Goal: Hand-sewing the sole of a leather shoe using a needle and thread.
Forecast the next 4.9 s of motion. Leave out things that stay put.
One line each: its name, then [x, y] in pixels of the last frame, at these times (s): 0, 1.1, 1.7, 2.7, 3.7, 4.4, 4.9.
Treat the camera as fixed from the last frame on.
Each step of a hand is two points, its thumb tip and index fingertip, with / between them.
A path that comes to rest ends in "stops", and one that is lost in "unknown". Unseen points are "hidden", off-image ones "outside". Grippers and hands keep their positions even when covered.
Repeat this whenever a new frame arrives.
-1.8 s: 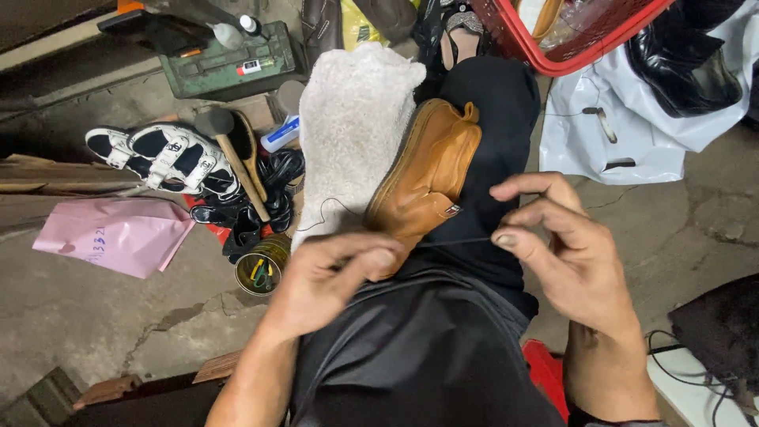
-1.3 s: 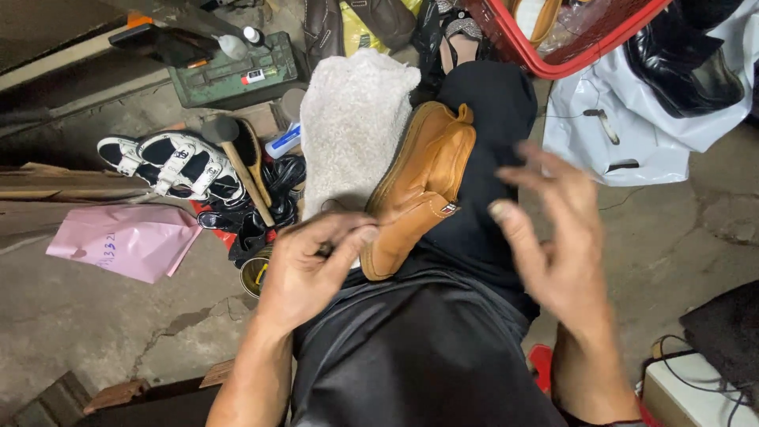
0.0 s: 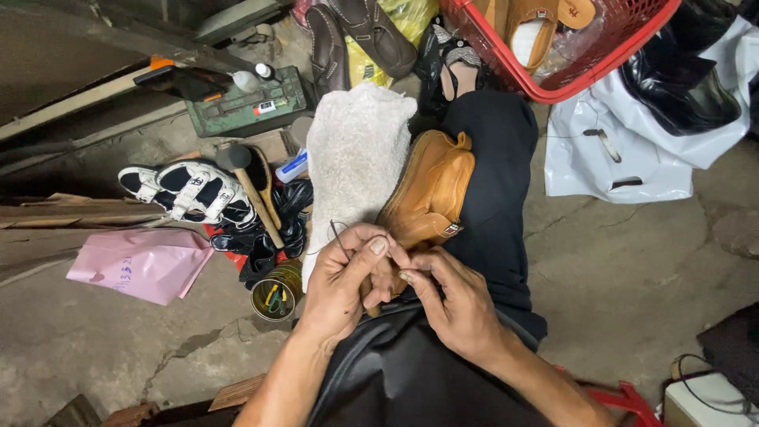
wooden-handled sewing awl: [351, 261] [381, 279] [380, 263] hidden [376, 262] stops
dark sewing thread: [400, 268] [430, 260] [432, 248] [438, 240] [425, 245] [409, 244] [420, 244]
left hand: [382, 244]/[390, 246] [423, 264]/[430, 263] [422, 249]/[431, 244] [424, 249]/[436, 248] [418, 247]/[421, 242] [406, 246]/[406, 250] [412, 247]/[417, 247]
right hand: [410, 276]/[408, 268] [441, 261]/[434, 251] [445, 248]/[445, 240] [449, 244]/[435, 239] [433, 250]/[429, 239] [432, 253]/[433, 242] [427, 247]/[429, 235]

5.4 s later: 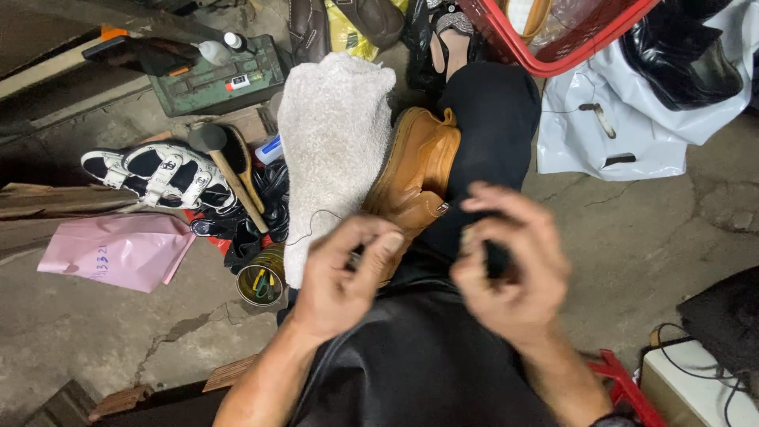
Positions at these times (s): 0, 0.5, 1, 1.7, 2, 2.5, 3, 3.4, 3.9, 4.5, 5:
wooden-handled sewing awl: [353, 260] [354, 261] [355, 257] [349, 249] [382, 271] [355, 256] [353, 253] [359, 261] [358, 261] [354, 259] [367, 273]
left hand: [395, 243]/[399, 236] [400, 249]/[402, 247] [400, 247]/[407, 237] [398, 234]/[410, 217] [412, 234]/[422, 219] [401, 246]/[409, 242] [403, 239]/[408, 231] [405, 240]/[404, 232] [401, 237]/[398, 233] [405, 243]/[410, 232] [408, 270]/[430, 226]
right hand: [468, 243]/[465, 236] [414, 251]/[415, 237] [445, 245]/[440, 231] [424, 237]/[414, 235] [436, 231]/[422, 234] [431, 240]/[417, 222] [419, 235]/[416, 233] [421, 233]/[409, 242] [423, 232]/[414, 229] [417, 227]/[410, 228] [443, 229]/[444, 232]

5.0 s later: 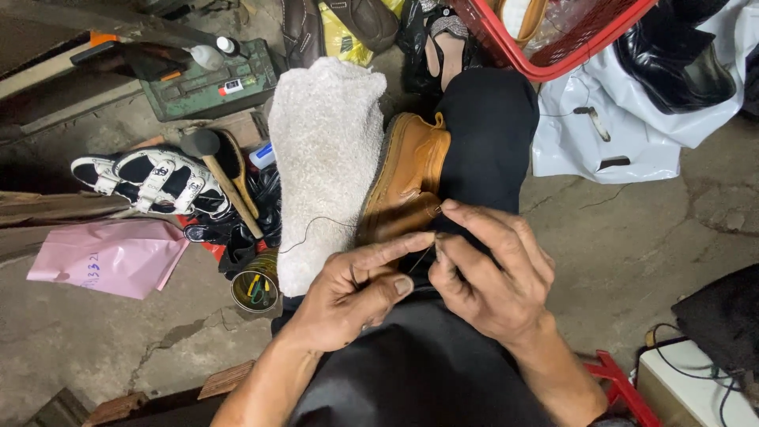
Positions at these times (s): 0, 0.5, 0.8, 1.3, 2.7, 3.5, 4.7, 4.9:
tan leather shoe: [403, 180] [403, 180] [403, 180] [403, 180] [369, 194] [379, 201] [403, 191] [403, 191]
wooden-handled sewing awl: [365, 282] [343, 280] [331, 279] [311, 277] [321, 270] hidden [263, 279] [263, 279]
dark sewing thread: [421, 257] [417, 257] [420, 265] hidden [306, 223] stops
left hand: [406, 279]/[429, 234] [399, 262]/[411, 258] [396, 273]/[409, 273] [355, 267]/[353, 235] [290, 317]/[321, 275] [304, 352]/[322, 342] [419, 233]/[462, 228] [461, 264]/[491, 270]
right hand: [442, 238]/[444, 241] [426, 262]/[418, 236] [437, 262]/[429, 255] [646, 239]/[626, 257] [381, 255]/[374, 256] [378, 258]/[364, 265] [384, 360]/[409, 362] [653, 277]/[647, 279]

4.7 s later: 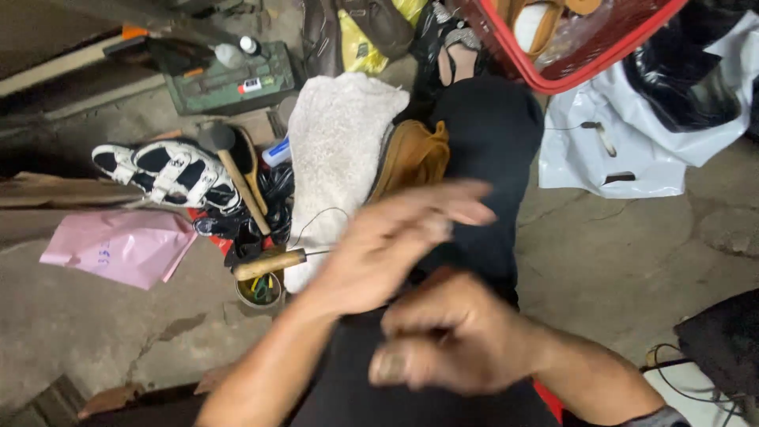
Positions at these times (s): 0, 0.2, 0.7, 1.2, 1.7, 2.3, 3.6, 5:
tan leather shoe: [410, 164] [410, 164] [410, 164] [410, 164] [394, 213] [396, 215] [401, 208] [397, 200]
wooden-handled sewing awl: [277, 262] [277, 262] [277, 262] [277, 262] [308, 257] hidden [334, 247] [318, 253]
dark sewing thread: [325, 211] [325, 211] [432, 264] [321, 230] [331, 217] [341, 217] [342, 218] [337, 213]
left hand: [431, 226]/[470, 225] [468, 260]/[496, 270] [428, 269]/[425, 271] [436, 209]/[434, 205] [319, 287]/[319, 256] [306, 266]/[347, 252] [344, 249]/[329, 252] [335, 261]/[340, 250]
right hand: [390, 347]/[413, 353] [654, 288]/[648, 290] [458, 288]/[446, 259] [598, 329]/[577, 321] [443, 213]/[426, 207] [418, 221]/[402, 228] [432, 219]/[430, 231] [418, 210]/[399, 219]

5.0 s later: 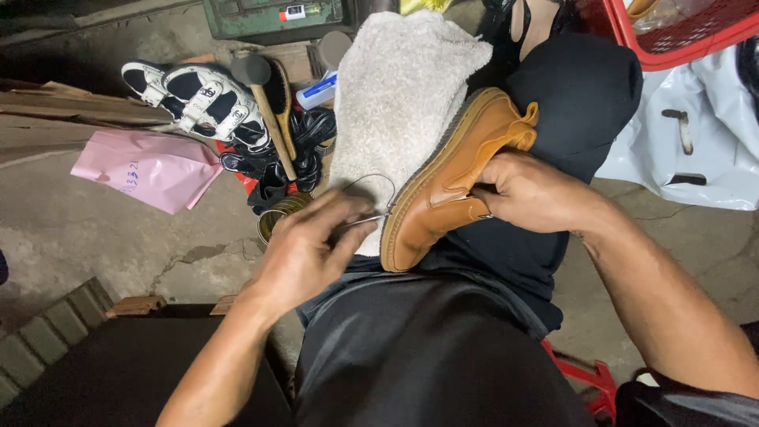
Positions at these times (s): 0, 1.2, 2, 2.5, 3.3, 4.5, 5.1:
wooden-handled sewing awl: [353, 223] [374, 227] [376, 223] [378, 220] [381, 224] [381, 213] [381, 214]
left hand: [369, 232]/[375, 221] [384, 227]/[389, 223] [353, 235]/[376, 228] [357, 230]/[380, 223] [357, 232]/[381, 224] [352, 227]/[375, 220] [354, 227]/[376, 220]
right hand: [465, 188]/[441, 193] [466, 188]/[444, 190] [464, 189]/[442, 189] [465, 187]/[438, 185] [468, 189]/[435, 180] stops

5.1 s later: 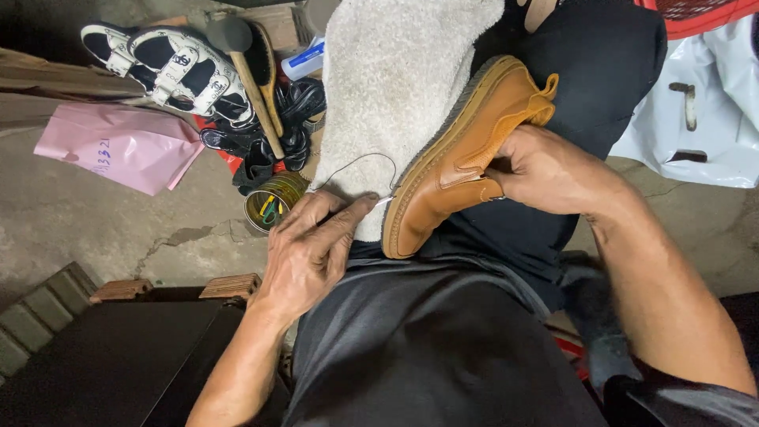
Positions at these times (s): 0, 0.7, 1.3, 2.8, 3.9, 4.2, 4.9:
wooden-handled sewing awl: [382, 200] [344, 226] [383, 214] hidden hidden hidden [310, 231]
dark sewing thread: [368, 154] [369, 155] [378, 156] [370, 159] [369, 174] [375, 168] [355, 207]
left hand: [352, 214]/[375, 207] [373, 211]/[388, 202] [380, 196]/[383, 199] [361, 205]/[379, 194] [332, 235]/[336, 219] [364, 239]/[375, 230] [322, 215]/[310, 216]
right hand: [475, 170]/[438, 160] [477, 168]/[446, 160] [479, 168]/[448, 165] [483, 155]/[462, 166] [599, 149]/[600, 135] [454, 171]/[456, 168] [517, 190]/[515, 171]

